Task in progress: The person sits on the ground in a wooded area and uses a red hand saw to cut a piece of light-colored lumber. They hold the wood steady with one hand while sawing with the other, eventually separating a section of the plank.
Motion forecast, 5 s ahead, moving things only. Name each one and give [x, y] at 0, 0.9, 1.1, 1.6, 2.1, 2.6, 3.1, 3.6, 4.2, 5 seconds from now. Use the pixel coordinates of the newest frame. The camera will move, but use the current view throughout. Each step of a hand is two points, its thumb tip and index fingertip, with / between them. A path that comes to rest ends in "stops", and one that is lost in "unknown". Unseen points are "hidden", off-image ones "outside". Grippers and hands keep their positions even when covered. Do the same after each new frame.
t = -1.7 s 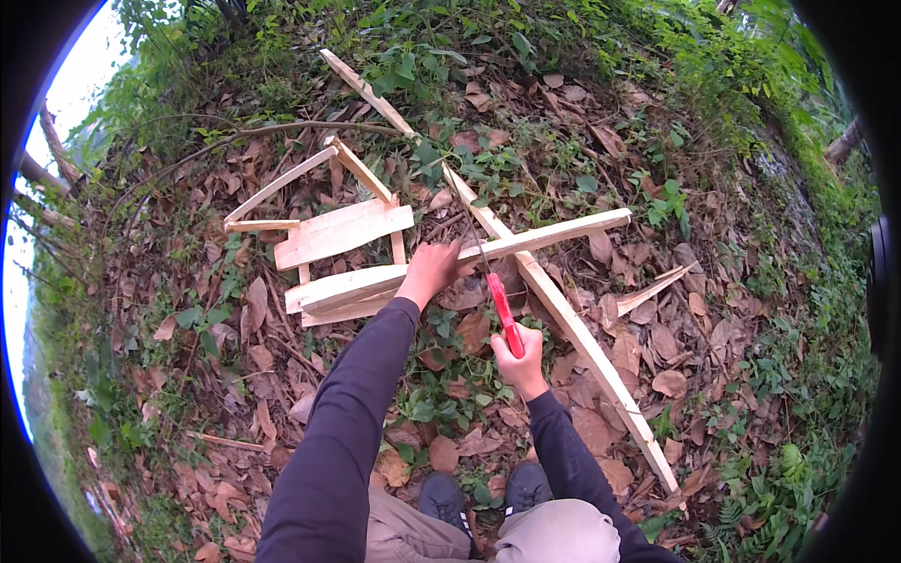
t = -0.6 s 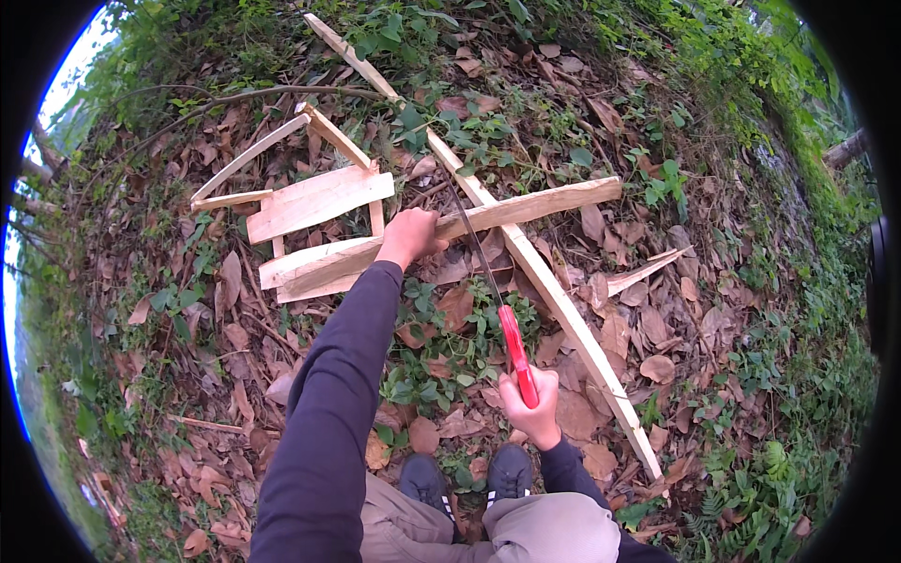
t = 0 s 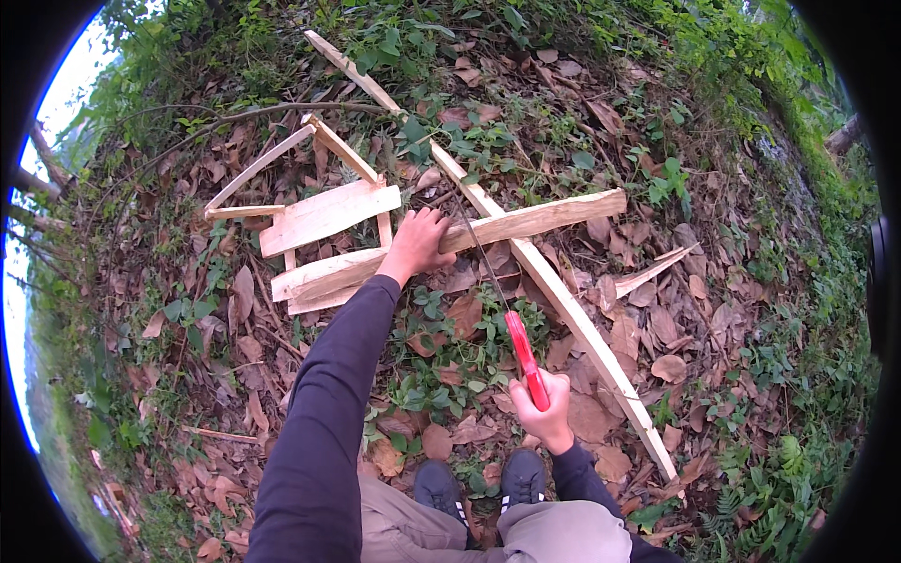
red-handled hand saw: [504, 301] [499, 319] [511, 329] [505, 317] [513, 330] [500, 310] [508, 310] [491, 278] [497, 294] [484, 268]
light-colored lumber plank: [459, 236] [456, 237] [456, 239] [453, 228] [450, 231] [448, 222] [446, 223] [446, 226] [447, 226] [453, 227]
left hand: [451, 256]/[446, 223] [417, 225]/[406, 230] [427, 225]/[414, 230] [430, 222]/[418, 233] [446, 247]/[424, 228] [438, 233]/[426, 220] [423, 232]/[423, 225] stops
right hand: [513, 383]/[527, 398] [503, 392]/[518, 408] [512, 402]/[528, 420] [512, 398]/[525, 414] [520, 415]/[534, 430] [507, 396]/[519, 411] [512, 386]/[524, 406] [498, 357]/[508, 374] [504, 368]/[512, 381] [487, 344]/[498, 358]

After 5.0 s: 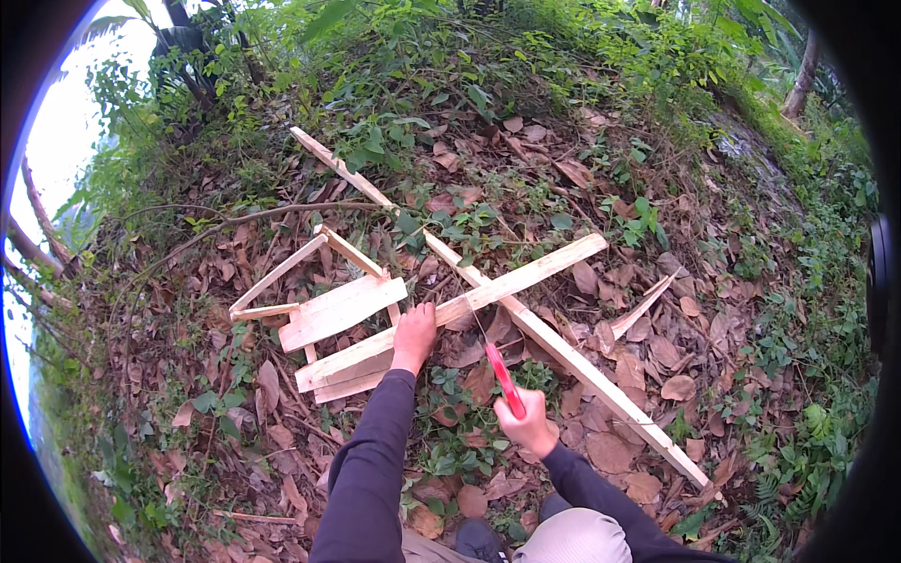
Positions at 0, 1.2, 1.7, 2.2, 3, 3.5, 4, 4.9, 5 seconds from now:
red-handled hand saw: [487, 342] [486, 327] [504, 368] [487, 317] [526, 342] [493, 343] [488, 340] [481, 310] [488, 334]
right hand: [502, 407]/[513, 417] [503, 388]/[515, 400] [515, 421]/[525, 431] [508, 373]/[519, 381] [540, 402]/[552, 413] [508, 398]/[520, 408] [505, 398]/[516, 408] [500, 373]/[511, 382] [508, 388]/[519, 397]

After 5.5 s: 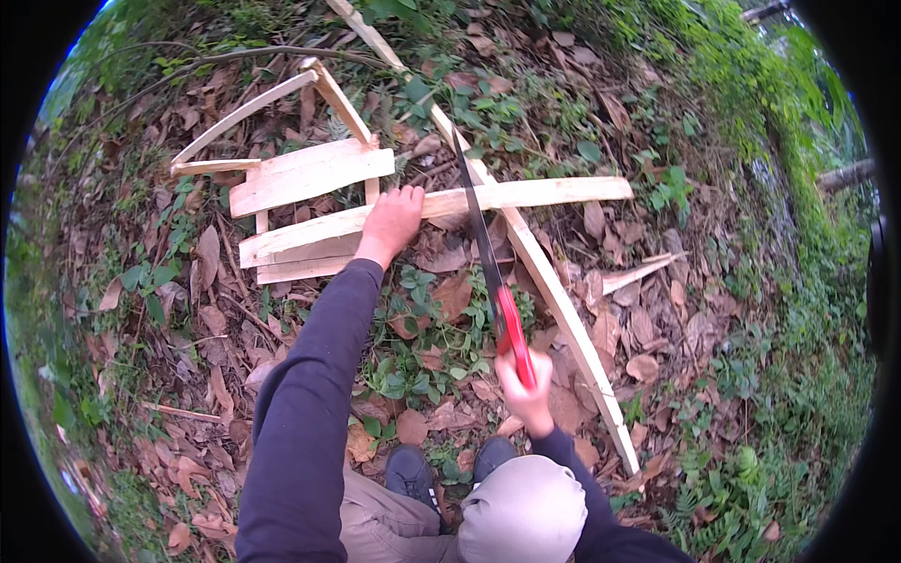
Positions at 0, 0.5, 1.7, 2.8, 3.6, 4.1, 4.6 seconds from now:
red-handled hand saw: [497, 287] [483, 226] [494, 302] [495, 278] [498, 230] [511, 315] [518, 332]
light-colored lumber plank: [432, 204] [435, 201] [436, 202] [440, 199] [448, 200] [440, 197] [439, 183]
right hand: [498, 348]/[509, 361] [493, 313]/[503, 327] [489, 359]/[497, 368] [508, 353]/[518, 363] [500, 316]/[513, 332] [510, 392]/[521, 407] [524, 420]/[539, 437]

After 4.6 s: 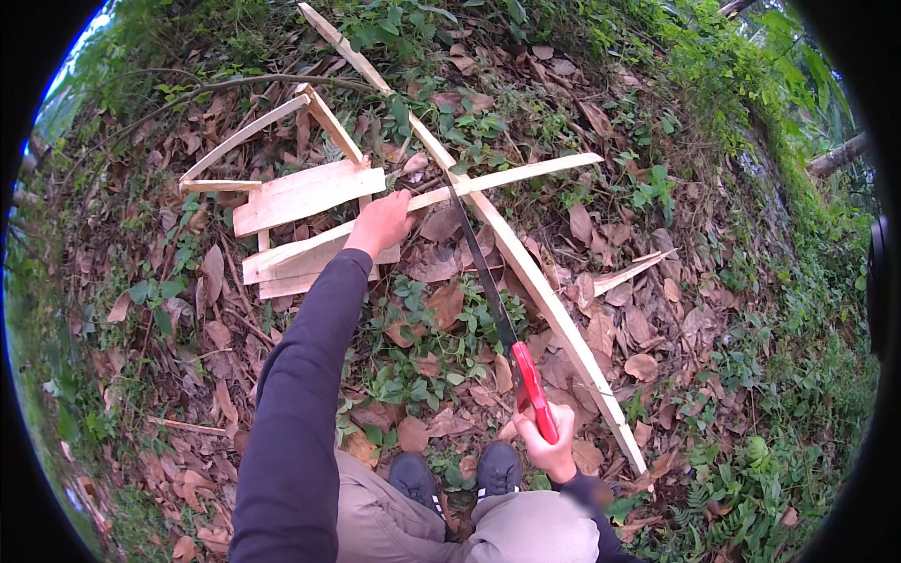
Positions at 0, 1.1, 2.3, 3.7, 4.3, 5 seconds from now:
red-handled hand saw: [507, 332] [584, 362] [545, 327] [538, 296] [536, 332] [537, 269]
light-colored lumber plank: [427, 200] [465, 229] [478, 228] [497, 217] stops
left hand: [417, 216]/[404, 205] [455, 240]/[454, 215] [473, 218]/[445, 219] [466, 207]/[434, 225] stops
right hand: [519, 418]/[535, 434] [592, 461]/[593, 469] [539, 399]/[543, 412] [536, 364]/[537, 378] [529, 383]/[533, 399] [518, 346]/[527, 354]

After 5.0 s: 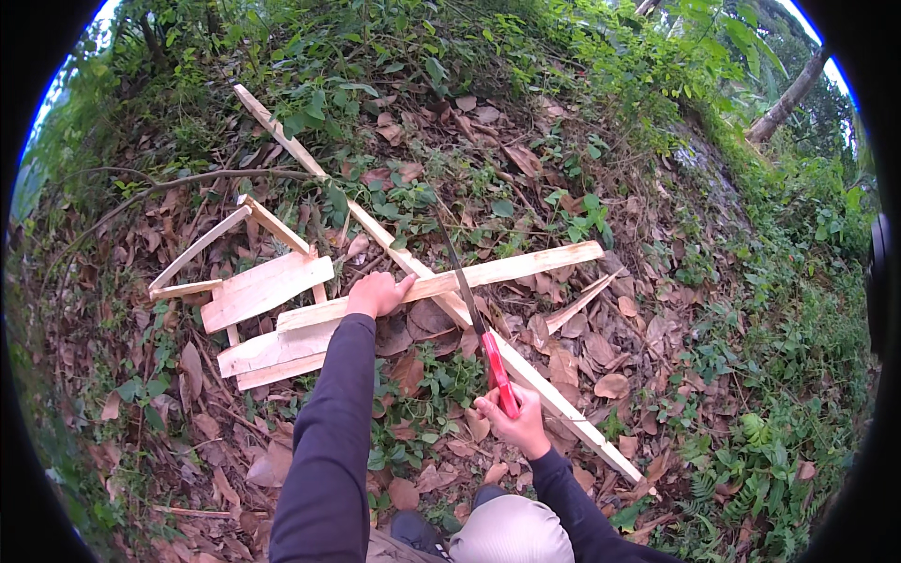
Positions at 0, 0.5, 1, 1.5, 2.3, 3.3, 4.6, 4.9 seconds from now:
red-handled hand saw: [481, 328] [477, 333] [497, 391] [485, 320] [515, 369] [488, 361] [482, 283] [484, 294]
right hand: [477, 401]/[488, 406] [488, 399]/[492, 413] [500, 442]/[502, 448] [500, 393]/[505, 405] [542, 429]/[545, 433] [500, 420]/[499, 430] [496, 328]/[501, 346] [500, 344]/[496, 350]

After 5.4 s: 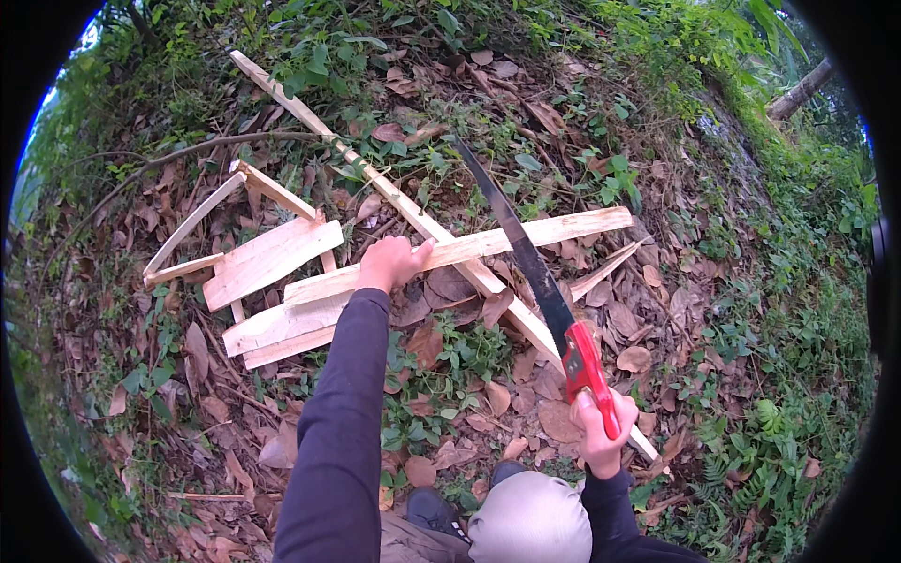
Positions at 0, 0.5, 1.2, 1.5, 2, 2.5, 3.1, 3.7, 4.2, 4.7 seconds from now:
red-handled hand saw: [558, 315] [534, 329] [514, 341] [492, 264] [507, 323] [504, 283] [508, 308] [496, 263] [504, 299] [522, 347]
right hand: [584, 396]/[584, 412] [554, 401]/[554, 412] [526, 396]/[526, 406] [512, 329]/[512, 338] [516, 376]/[518, 386] [516, 349]/[516, 357] [527, 366]/[525, 375] [510, 335]/[512, 344] [519, 358]/[516, 363] [532, 394]/[531, 396]

